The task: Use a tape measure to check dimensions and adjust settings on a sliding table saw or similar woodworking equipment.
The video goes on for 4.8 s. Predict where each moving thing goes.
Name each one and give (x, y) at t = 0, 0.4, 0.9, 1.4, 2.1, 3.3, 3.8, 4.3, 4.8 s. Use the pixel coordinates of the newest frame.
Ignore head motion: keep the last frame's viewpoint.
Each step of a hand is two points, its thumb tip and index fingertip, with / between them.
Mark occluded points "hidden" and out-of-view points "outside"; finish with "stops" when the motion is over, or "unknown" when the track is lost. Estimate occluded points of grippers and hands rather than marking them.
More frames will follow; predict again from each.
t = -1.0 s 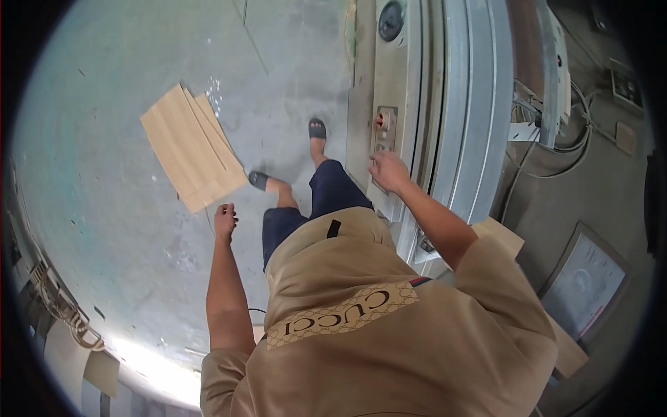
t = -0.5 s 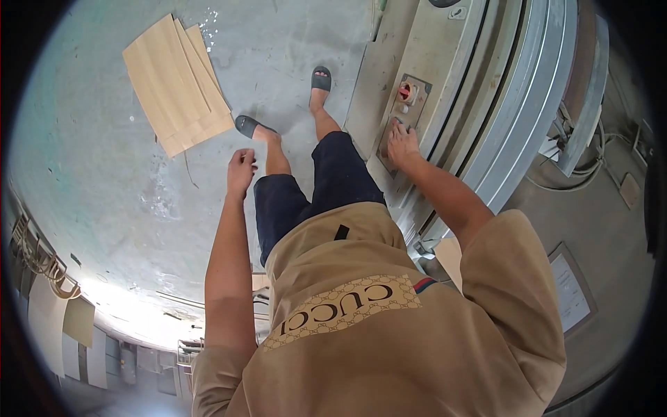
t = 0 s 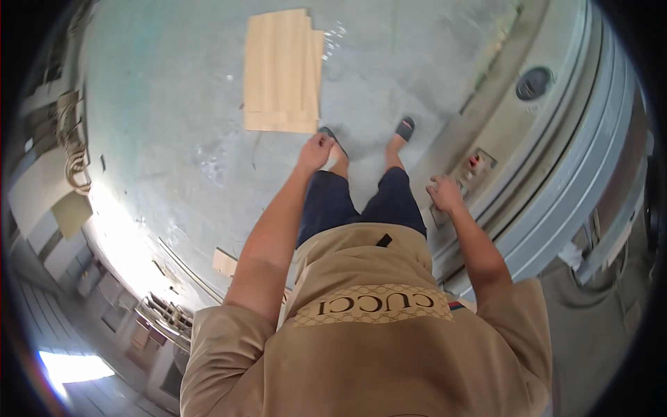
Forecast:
left hand: (331, 140)/(327, 141) (301, 156)/(298, 153) (227, 230)/(232, 226) (243, 262)/(249, 250) (291, 319)/(292, 314) (415, 352)/(419, 346) (467, 322)/(467, 317) (523, 314)/(522, 308) (557, 310)/(556, 303)
right hand: (429, 186)/(434, 180) (402, 219)/(399, 221) (323, 305)/(321, 302) (211, 287)/(210, 282) (199, 281)/(197, 277) (378, 348)/(377, 348) (468, 351)/(468, 350) (457, 333)/(454, 331) (521, 324)/(520, 323)

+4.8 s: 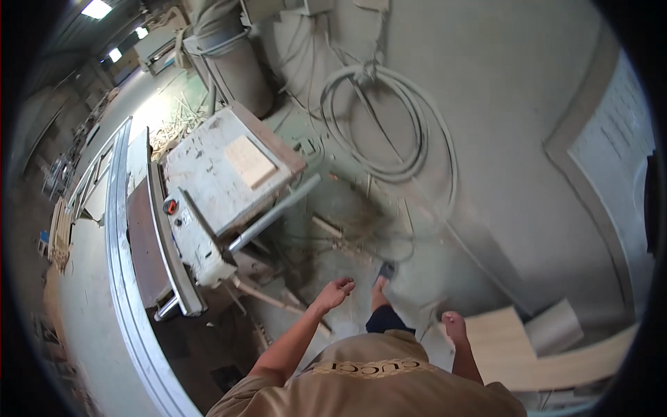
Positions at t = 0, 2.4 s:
left hand: (354, 284)/(353, 281) (321, 42)/(320, 43)
right hand: (442, 317)/(442, 317) (430, 35)/(446, 20)

